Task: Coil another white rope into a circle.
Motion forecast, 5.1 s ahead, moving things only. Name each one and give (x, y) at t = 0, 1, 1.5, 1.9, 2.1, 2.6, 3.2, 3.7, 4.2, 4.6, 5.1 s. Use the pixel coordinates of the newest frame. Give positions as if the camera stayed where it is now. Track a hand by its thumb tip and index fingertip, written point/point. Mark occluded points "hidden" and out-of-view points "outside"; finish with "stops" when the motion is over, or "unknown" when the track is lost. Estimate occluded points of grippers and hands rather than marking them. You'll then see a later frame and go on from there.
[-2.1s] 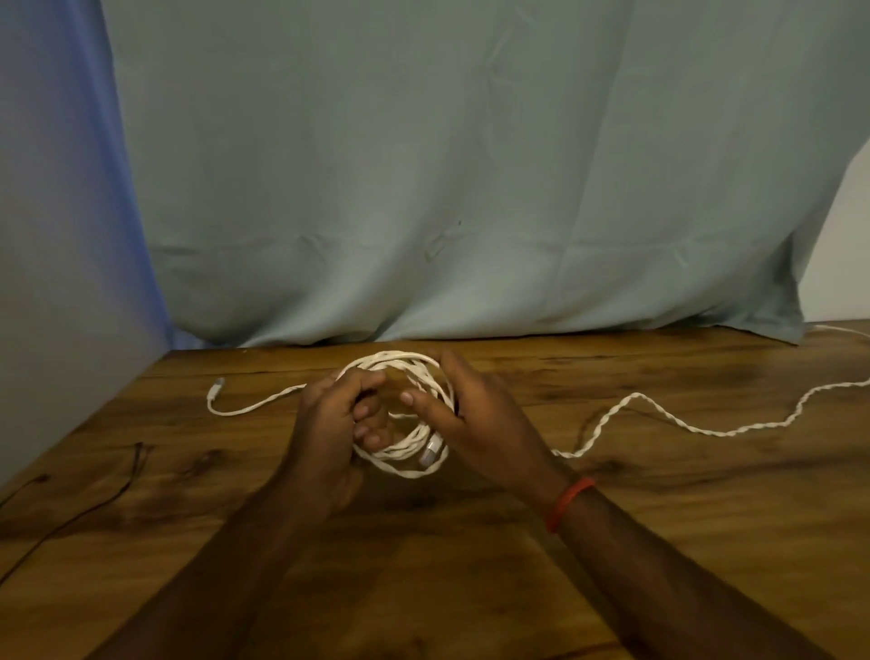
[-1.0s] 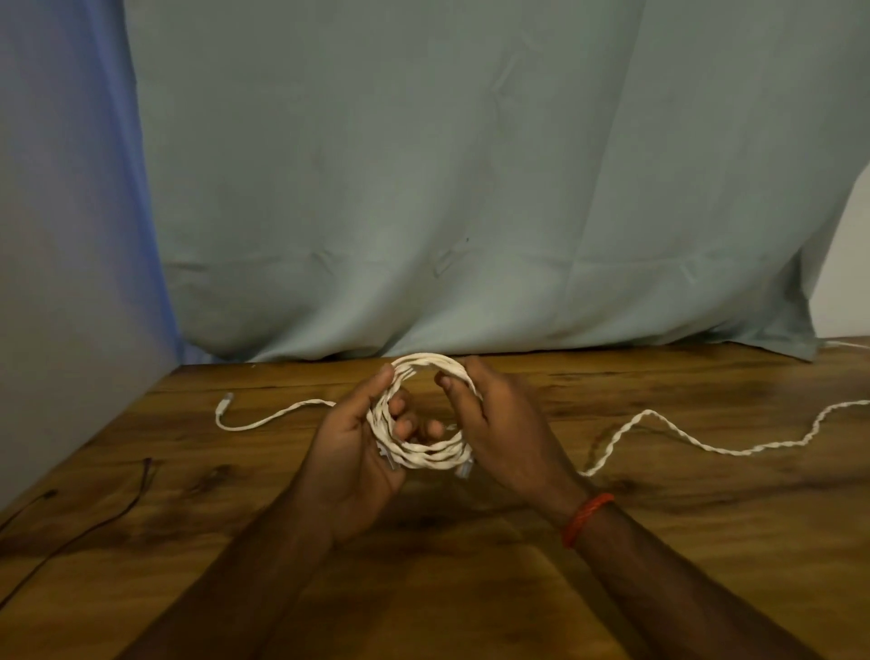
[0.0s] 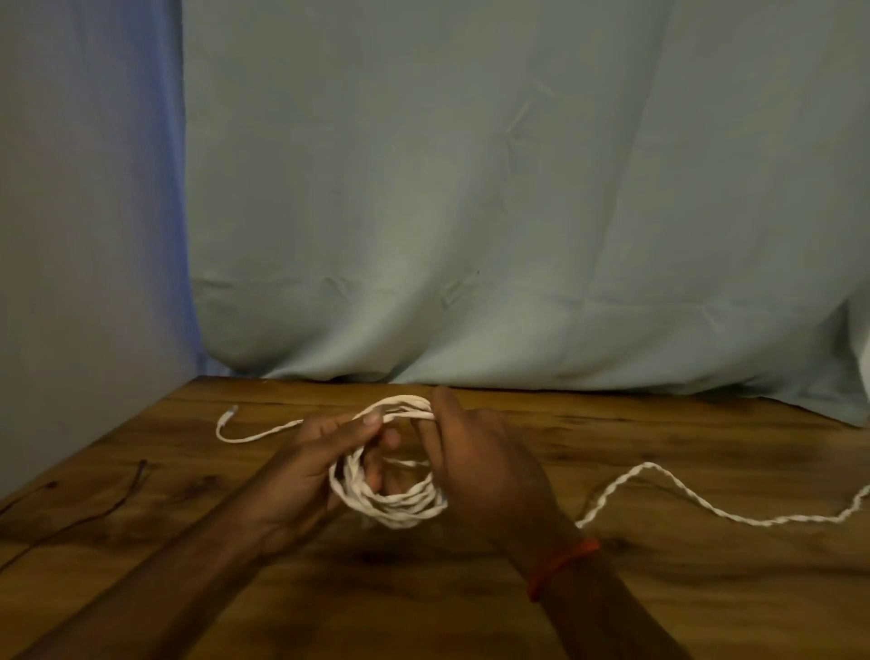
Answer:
coiled white rope cable: (389, 461) (389, 450) (337, 416) (353, 432) (357, 432) (343, 428) (330, 425) (339, 423) (355, 412) (341, 411) (357, 406)
left hand: (388, 423)/(397, 450) (311, 384)/(367, 433) (281, 349)/(299, 406) (318, 363)/(313, 415) (324, 363)/(316, 414) (306, 366)/(321, 404) (341, 366)/(344, 386) (303, 348)/(299, 405) (347, 373)/(342, 414) (287, 353)/(324, 401) (281, 361)/(336, 414)
right hand: (418, 411)/(421, 394) (421, 423)/(408, 416) (383, 421)/(388, 369) (371, 462)/(361, 399) (373, 463)/(364, 423) (361, 439)/(373, 437) (341, 457)/(330, 461) (358, 471)/(366, 467) (368, 468)/(368, 448) (364, 446)/(370, 439) (331, 474)/(351, 468)

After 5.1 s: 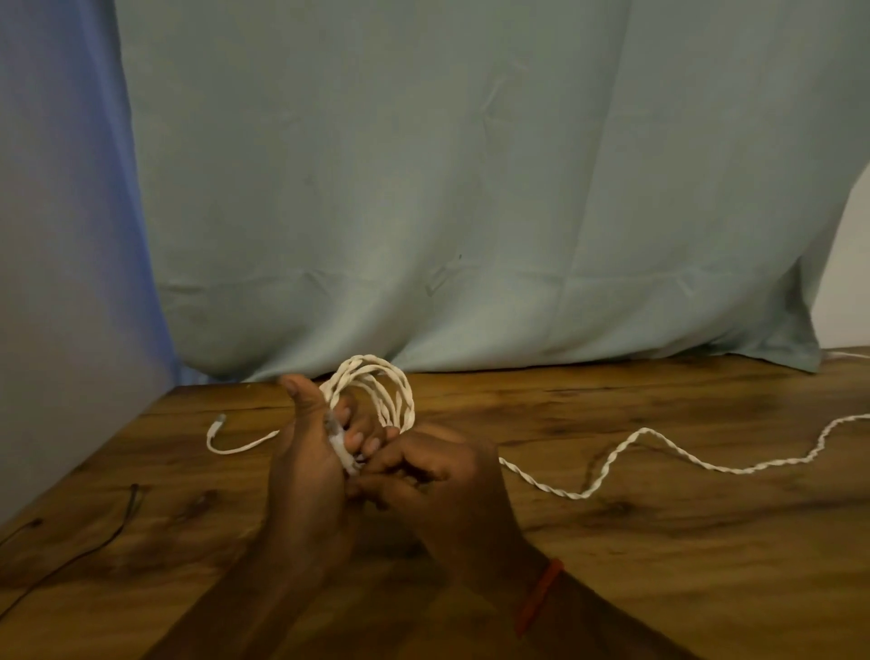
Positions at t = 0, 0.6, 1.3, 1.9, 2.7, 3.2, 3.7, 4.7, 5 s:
coiled white rope cable: (367, 408) (388, 463) (389, 488) (389, 498) (421, 452) (422, 454) (423, 448) (412, 442) (410, 443)
left hand: (285, 371)/(346, 419) (301, 379)/(361, 449) (306, 370)/(378, 470) (311, 374)/(392, 468) (407, 410)/(435, 437) (423, 433)/(430, 453) (421, 431)/(427, 451) (398, 423)/(400, 446) (392, 418)/(393, 443)
right hand: (349, 479)/(367, 470) (409, 393)/(395, 425) (396, 427)/(394, 435) (378, 449)/(360, 433) (436, 400)/(421, 383) (425, 406)/(411, 391) (424, 409)/(423, 366) (425, 414)/(424, 417) (417, 421)/(422, 413)

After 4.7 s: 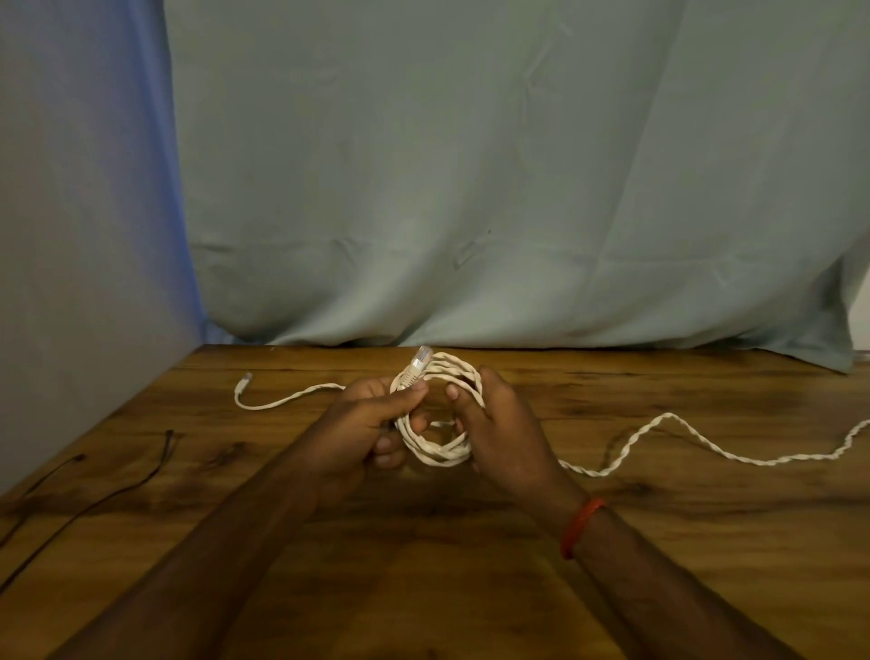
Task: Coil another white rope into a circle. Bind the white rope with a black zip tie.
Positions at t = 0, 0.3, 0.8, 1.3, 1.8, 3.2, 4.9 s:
coiled white rope cable: (438, 408) (436, 408) (445, 432) (452, 439) (436, 435) (441, 440) hidden
black zip tie: (98, 502) (98, 502) (98, 502) (98, 502) (98, 502) (98, 502) (63, 569)
left hand: (426, 388)/(427, 410) (421, 382)/(421, 406) (446, 401)/(454, 435) (449, 400)/(454, 440) (439, 384)/(440, 426) (433, 377)/(450, 420) unknown
right hand: (450, 382)/(449, 386) (443, 389)/(448, 382) (441, 402)/(431, 397) (469, 351)/(451, 391) (452, 368)/(438, 388) (448, 392)/(430, 380) outside

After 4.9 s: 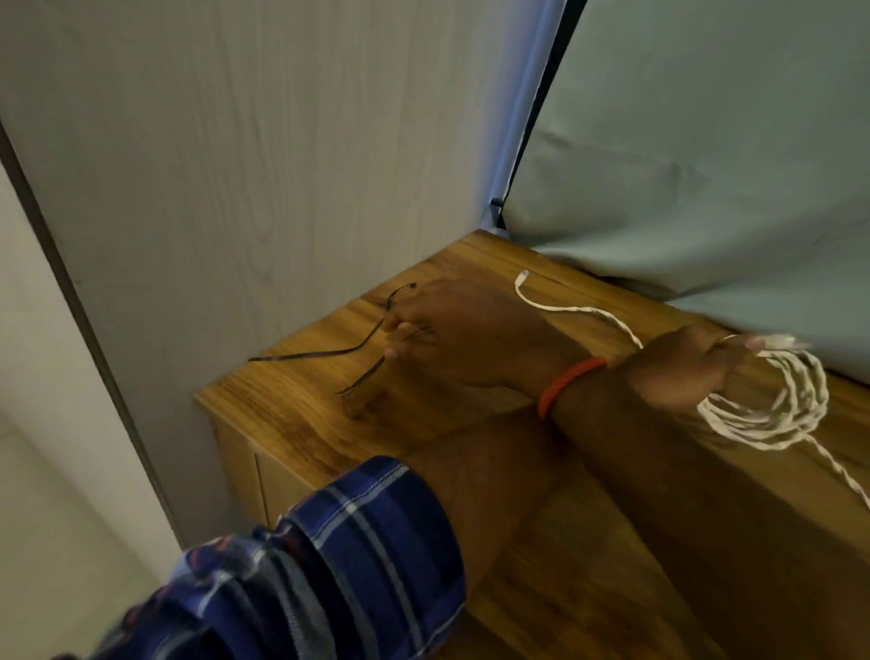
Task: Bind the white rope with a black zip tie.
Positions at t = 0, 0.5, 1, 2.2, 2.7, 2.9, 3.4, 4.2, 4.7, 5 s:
coiled white rope cable: hidden hidden (743, 388) (698, 365) (709, 376) (702, 371) (695, 378) (716, 388) (730, 393) (741, 397)
black zip tie: (386, 358) (408, 365) outside (712, 446) (653, 407) (644, 409) (682, 348) (713, 381) (677, 407) (676, 403)
right hand: (382, 344)/(382, 324) (403, 352)/(399, 347) outside (756, 398)/(743, 401) (729, 380)/(729, 374) (719, 407)/(726, 373) outside/(845, 342) outside (864, 349)/outside (850, 353)/outside

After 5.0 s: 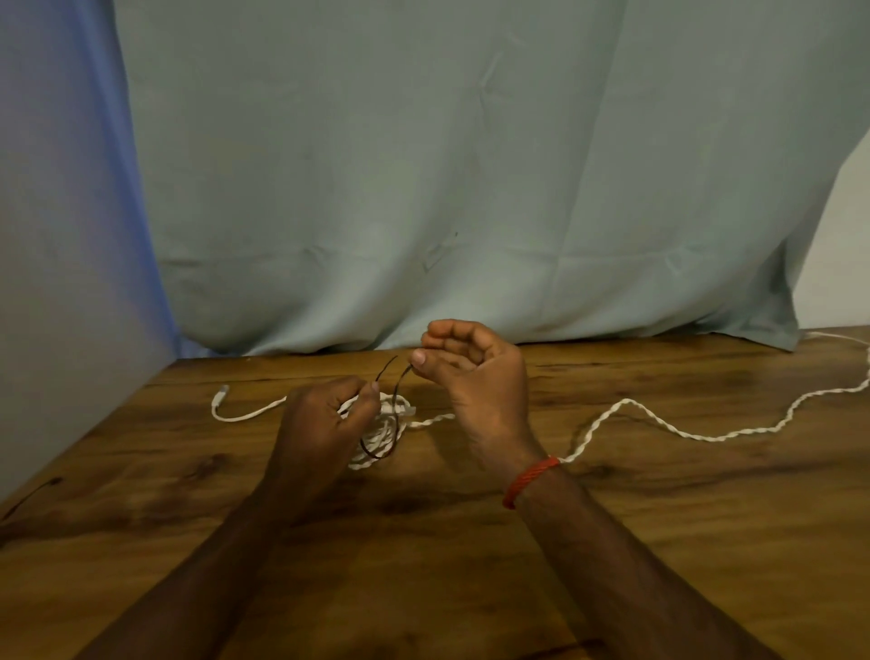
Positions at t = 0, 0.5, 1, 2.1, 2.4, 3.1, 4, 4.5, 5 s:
coiled white rope cable: (377, 429) (377, 428) (382, 430) (386, 440) (390, 445) (398, 462) (394, 446) (397, 458) (445, 479)
black zip tie: (389, 438) (393, 442) (408, 439) (397, 443) (389, 440) (394, 457) (394, 441) (439, 354) (487, 370)
left hand: (372, 381)/(370, 416) (371, 381)/(361, 417) (380, 387)/(381, 421) (387, 390)/(380, 425) (374, 377)/(390, 397) (402, 398)/(402, 408) (396, 390)/(411, 391) (405, 397)/(417, 395) (442, 408)/(425, 436)
right hand: (415, 362)/(431, 335) (419, 358)/(420, 354) (412, 364)/(410, 349) (391, 385)/(397, 376) (379, 384)/(388, 383) (394, 386)/(413, 395) (391, 374)/(407, 388) (495, 280)/(489, 297) (546, 289)/(544, 310)

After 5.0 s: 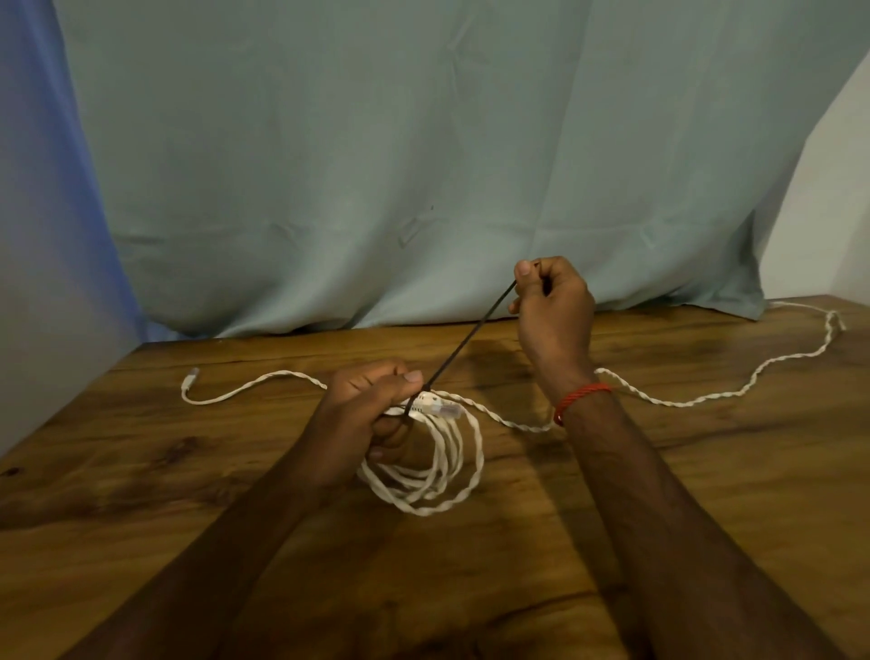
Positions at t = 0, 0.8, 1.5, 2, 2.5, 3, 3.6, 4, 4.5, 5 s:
coiled white rope cable: (423, 450) (395, 416) (346, 389) (340, 390) (327, 373) (324, 377) (344, 406) (367, 423) (391, 440) (383, 432)
black zip tie: (464, 343) (374, 377) (346, 412) (331, 392) (311, 388) (334, 418) (344, 341) (380, 337) (389, 344) (383, 375)
left hand: (418, 380)/(401, 409) (362, 358)/(361, 391) (320, 333)/(335, 361) (326, 342)/(333, 371) (294, 318)/(295, 366) (295, 325)/(305, 367) (323, 339)/(329, 370) (350, 359)/(347, 391) (380, 375)/(370, 412) (369, 375)/(343, 384)
right hand: (522, 260)/(521, 282) (424, 356)/(448, 365) (332, 353)/(359, 357) (305, 412)/(332, 395) (314, 404)/(328, 438) (304, 400)/(324, 420) (350, 312)/(331, 334) (384, 336)/(382, 315) (374, 363)/(371, 351) (364, 390)/(368, 380)

